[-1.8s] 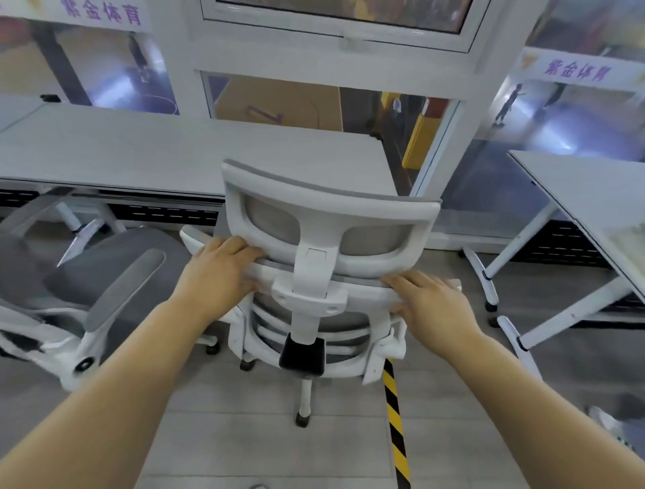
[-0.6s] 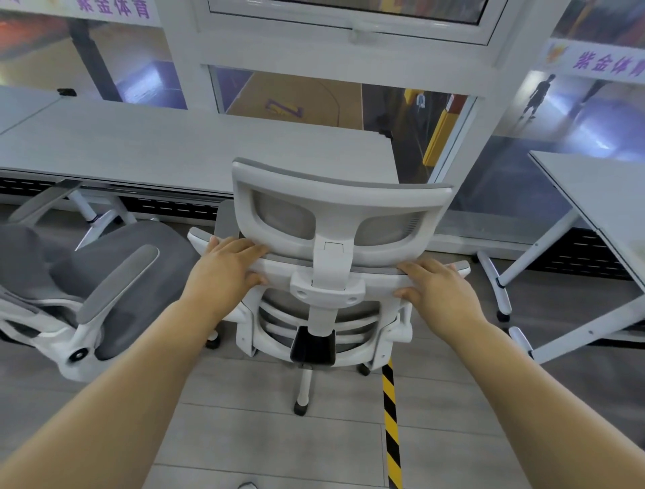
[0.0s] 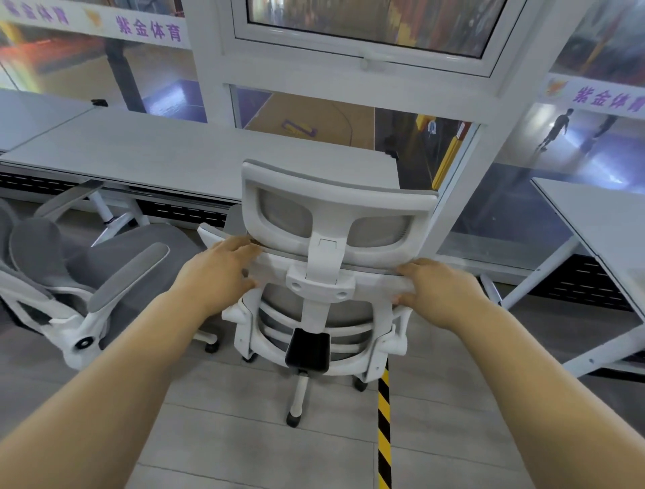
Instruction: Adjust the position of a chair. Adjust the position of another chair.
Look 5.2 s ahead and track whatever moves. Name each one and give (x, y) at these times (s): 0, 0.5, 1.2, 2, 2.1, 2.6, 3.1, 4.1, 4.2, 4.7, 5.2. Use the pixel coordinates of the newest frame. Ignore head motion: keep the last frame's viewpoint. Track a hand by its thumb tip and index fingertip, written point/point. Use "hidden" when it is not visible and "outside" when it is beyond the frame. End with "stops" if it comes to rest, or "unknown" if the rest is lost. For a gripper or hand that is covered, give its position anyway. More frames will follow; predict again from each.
white office chair with gray mesh: (321, 282) (262, 295) stops
white office chair with gray mesh: (86, 277) (86, 277) (86, 277) outside outside (16, 248) (89, 264) (141, 266) (144, 267) (164, 273) (169, 270)
left hand: (258, 276)/(262, 245) (105, 328)/(100, 305) outside outside outside outside outside outside outside outside outside
right hand: (392, 292)/(392, 267) (226, 309)/(231, 269) outside outside outside outside outside outside outside outside/(14, 203) outside/(6, 201)

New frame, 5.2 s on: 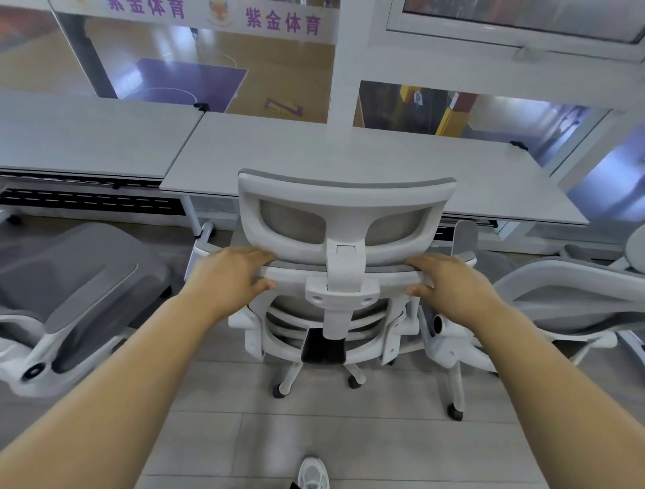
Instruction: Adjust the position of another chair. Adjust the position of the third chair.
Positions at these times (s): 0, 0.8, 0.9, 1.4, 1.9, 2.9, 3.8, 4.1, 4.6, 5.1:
white office chair with gray mesh: (338, 287) (109, 308) stops
white office chair with gray mesh: (66, 302) (66, 302) (66, 302) (66, 302) (66, 302) (10, 281) (94, 289) (112, 296) (120, 281) (124, 275)
left hand: (277, 274)/(278, 252) (108, 345)/(113, 318) (64, 354)/(72, 322) outside outside outside outside outside outside outside
right hand: (407, 285)/(403, 260) (252, 371)/(266, 319) (198, 369)/(213, 317) outside outside outside outside outside outside outside

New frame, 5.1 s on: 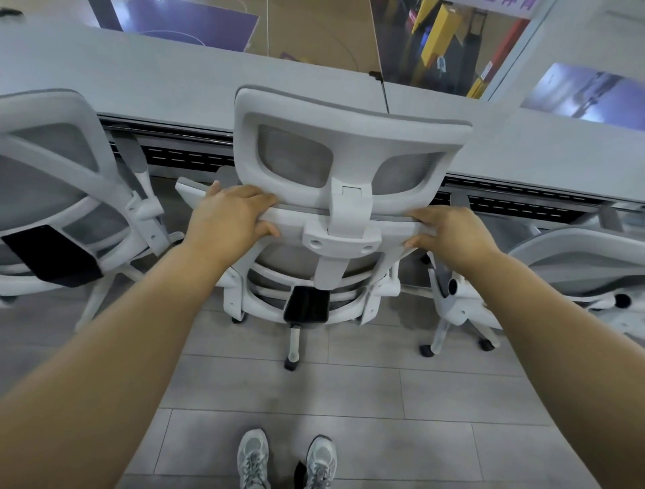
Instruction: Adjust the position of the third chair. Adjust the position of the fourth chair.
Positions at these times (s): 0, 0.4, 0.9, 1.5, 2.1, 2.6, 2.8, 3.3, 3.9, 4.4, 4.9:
white office chair with gray mesh: (331, 244) (338, 248) (332, 252) (335, 253) outside stops
white office chair with gray mesh: (50, 192) (50, 192) (50, 192) (50, 192) (50, 192) (50, 192) (50, 192) outside outside outside outside
left hand: (280, 226)/(272, 198) (288, 238)/(279, 211) (281, 239)/(276, 211) (269, 237)/(269, 201) (23, 266)/(25, 241) outside outside outside outside outside outside
right hand: (407, 241)/(403, 216) (415, 250)/(413, 224) (408, 253)/(409, 226) (412, 242)/(411, 215) (164, 252)/(156, 202) outside/(1, 175) outside outside outside outside outside

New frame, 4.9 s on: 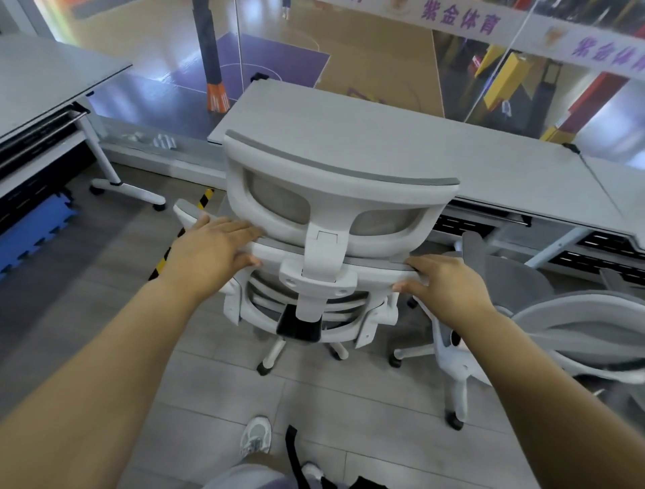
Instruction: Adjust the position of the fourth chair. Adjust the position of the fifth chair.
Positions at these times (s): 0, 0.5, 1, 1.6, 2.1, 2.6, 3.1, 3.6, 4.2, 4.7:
white office chair with gray mesh: (317, 277) (348, 289) (343, 291) (334, 290) (334, 290) (322, 306) stops
left hand: (259, 260)/(258, 230) (302, 273)/(295, 249) (299, 271)/(299, 247) (286, 272)/(285, 250) (273, 273)/(273, 246) (135, 243)/(130, 223) outside outside unknown
right hand: (391, 280)/(399, 267) (435, 299)/(442, 275) (432, 305)/(440, 284) (420, 304)/(430, 281) (428, 307)/(432, 278) (250, 278)/(248, 229) outside outside unknown

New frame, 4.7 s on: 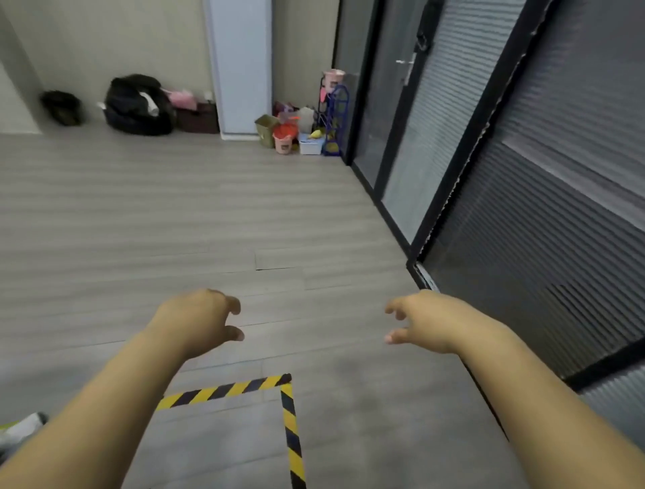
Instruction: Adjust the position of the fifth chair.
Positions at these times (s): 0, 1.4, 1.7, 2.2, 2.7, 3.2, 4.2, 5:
left hand: (249, 327)/(243, 303) outside outside outside outside outside outside outside
right hand: (381, 335)/(379, 302) (54, 173)/(29, 173) outside outside outside outside outside unknown

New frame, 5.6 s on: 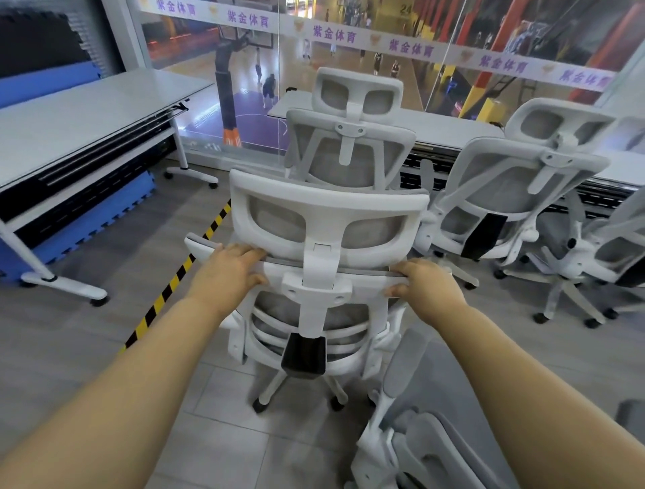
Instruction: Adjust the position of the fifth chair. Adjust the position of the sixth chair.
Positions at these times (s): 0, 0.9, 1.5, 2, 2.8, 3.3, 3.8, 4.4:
white office chair with gray mesh: (314, 292) (306, 313) (313, 315) (313, 312) (298, 313) stops
white office chair with gray mesh: (438, 429) (438, 429) (438, 429) (438, 429) (438, 429) (438, 429) outside outside
left hand: (266, 271)/(269, 247) (244, 294)/(250, 266) (256, 301)/(258, 272) (250, 299)/(254, 271) outside outside outside outside
right hand: (386, 285)/(389, 264) (376, 316)/(381, 304) (388, 319)/(392, 303) (386, 316)/(390, 299) outside outside outside outside

